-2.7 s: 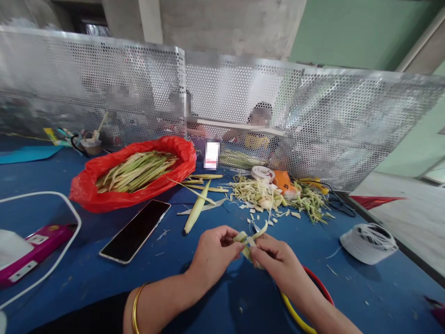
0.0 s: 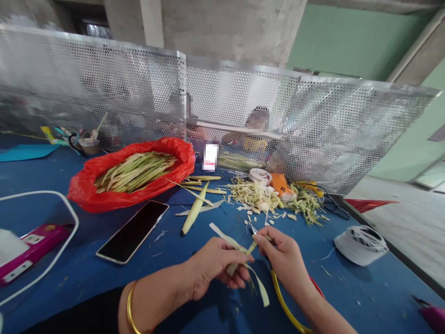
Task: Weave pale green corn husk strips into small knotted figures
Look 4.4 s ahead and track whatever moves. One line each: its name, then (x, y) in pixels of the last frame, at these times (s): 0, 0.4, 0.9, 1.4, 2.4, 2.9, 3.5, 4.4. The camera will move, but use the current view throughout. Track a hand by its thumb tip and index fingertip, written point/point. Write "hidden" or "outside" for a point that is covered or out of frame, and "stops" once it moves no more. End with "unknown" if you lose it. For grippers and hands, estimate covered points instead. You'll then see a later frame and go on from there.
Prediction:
pale green woven corn husk strips: (245, 255) (231, 226) (233, 230) (235, 231) (238, 236) (244, 251) (249, 258) (250, 269)
left hand: (253, 257)/(253, 263) (237, 223)/(239, 227) (241, 234)/(240, 224) (245, 235)/(243, 228) (243, 229)/(245, 236) (254, 253)/(254, 261) (259, 262)/(257, 266) (264, 280)/(254, 296)
right hand: (252, 234)/(256, 247) (267, 244)/(262, 244) (231, 259)/(233, 276) (229, 264)/(230, 280) (252, 242)/(248, 242) (248, 240)/(247, 250) (265, 227)/(266, 219) (249, 244)/(250, 250)

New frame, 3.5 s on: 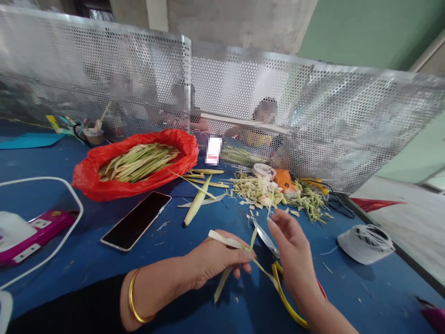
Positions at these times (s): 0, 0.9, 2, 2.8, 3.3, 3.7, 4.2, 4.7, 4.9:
pale green woven corn husk strips: (250, 251) (251, 262) (240, 230) (245, 235) (241, 226) (246, 243) (249, 250) (249, 247) (250, 254)
left hand: (261, 255)/(257, 259) (265, 274)/(253, 288) (245, 230)/(242, 220) (252, 236)/(248, 244) (246, 220)/(252, 232) (253, 229)/(252, 250) (257, 253)/(250, 265) (255, 244)/(258, 257) (256, 252)/(256, 270)
right hand: (268, 221)/(269, 214) (251, 238)/(251, 244) (238, 249)/(245, 269) (246, 244)/(254, 261) (251, 231)/(255, 251) (254, 229)/(252, 239) (253, 232)/(254, 243) (268, 220)/(270, 212) (253, 233)/(249, 230)

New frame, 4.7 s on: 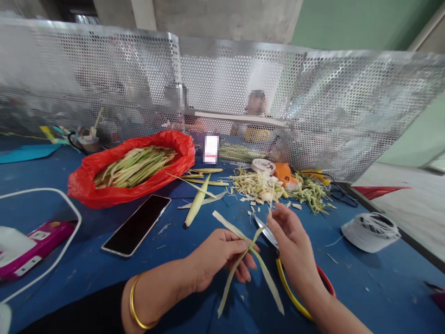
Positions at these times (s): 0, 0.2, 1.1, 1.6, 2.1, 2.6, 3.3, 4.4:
pale green woven corn husk strips: (251, 245) (253, 251) (239, 227) (242, 229) (239, 225) (243, 230) (249, 240) (244, 233)
left hand: (256, 241)/(261, 254) (258, 250)/(259, 268) (247, 226)/(248, 226) (247, 231)/(246, 223) (245, 229)/(245, 220) (246, 228)/(247, 229) (250, 242)/(251, 244) (247, 228)/(250, 235)
right hand: (269, 216)/(270, 207) (254, 230)/(250, 228) (255, 241)/(251, 241) (242, 247)/(253, 269) (247, 245)/(253, 260) (250, 237)/(252, 252) (255, 226)/(250, 233) (257, 221)/(252, 231)

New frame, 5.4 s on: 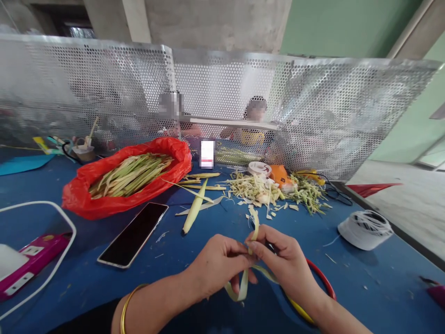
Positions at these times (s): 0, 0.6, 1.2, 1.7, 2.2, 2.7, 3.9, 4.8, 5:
pale green woven corn husk strips: (250, 252) (231, 234) (238, 243) (239, 244) (239, 237) (237, 239) (237, 237) (241, 241) (240, 240)
left hand: (261, 255)/(261, 273) (235, 228)/(238, 230) (247, 240)/(245, 245) (243, 235)/(249, 242) (248, 241)/(251, 240) (246, 243)/(249, 244) (240, 240)/(240, 236) (243, 245)/(244, 243) (243, 245)/(243, 242)
right hand: (250, 240)/(252, 252) (239, 275)/(230, 271) (226, 282)/(218, 281) (248, 234)/(250, 246) (243, 235)/(248, 248) (250, 244)/(241, 248) (244, 244)/(239, 243) (247, 241)/(254, 255) (247, 242)/(253, 256)

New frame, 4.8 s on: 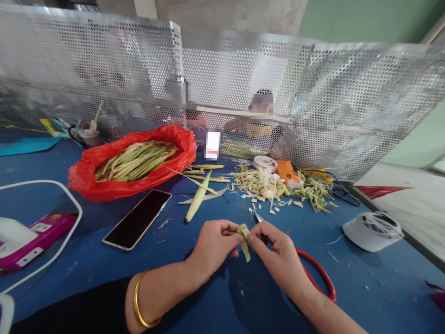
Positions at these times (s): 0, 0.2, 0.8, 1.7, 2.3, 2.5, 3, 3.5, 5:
pale green woven corn husk strips: (243, 233) (243, 231) (252, 256) (254, 259) (245, 241) (251, 247) (245, 237) (239, 220) (243, 230)
left hand: (245, 237)/(246, 235) (245, 236)/(245, 234) (246, 259)/(253, 266) (268, 270)/(266, 280) (259, 244)/(255, 251) (260, 255)/(258, 262) (252, 236)/(251, 245) (247, 226)/(249, 219) (251, 229)/(246, 232)
right hand: (250, 233)/(255, 248) (249, 234)/(255, 248) (249, 229)/(254, 240) (254, 223)/(255, 234) (251, 229)/(248, 232) (252, 224)/(249, 232) (259, 218)/(258, 217) (241, 240)/(244, 255) (246, 243)/(255, 258)

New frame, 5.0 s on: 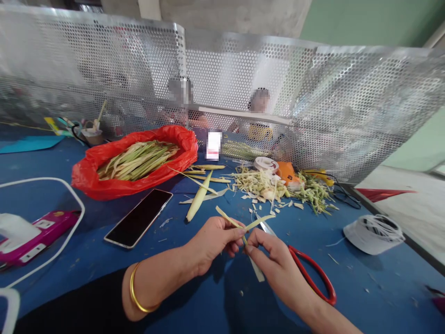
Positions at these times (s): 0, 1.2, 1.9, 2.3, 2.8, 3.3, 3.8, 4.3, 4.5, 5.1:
pale green woven corn husk strips: (244, 230) (250, 245) (255, 264) (257, 255) (244, 233) (244, 223) (244, 228) (241, 223) (240, 227) (245, 229)
left hand: (252, 229)/(247, 232) (259, 250)/(253, 259) (263, 269)/(255, 284) (262, 251)/(260, 265) (250, 230)/(249, 238) (251, 224)/(249, 223) (253, 233)/(245, 223) (248, 227)/(246, 221) (252, 231)/(247, 228) (245, 223)/(248, 230)
right hand: (247, 243)/(255, 258) (257, 223)/(258, 242) (249, 234)/(255, 245) (261, 226)/(256, 227) (246, 236)/(252, 254) (254, 232)/(251, 232) (246, 244)/(250, 261) (252, 233)/(253, 237) (246, 235)/(249, 246) (249, 228)/(252, 247)

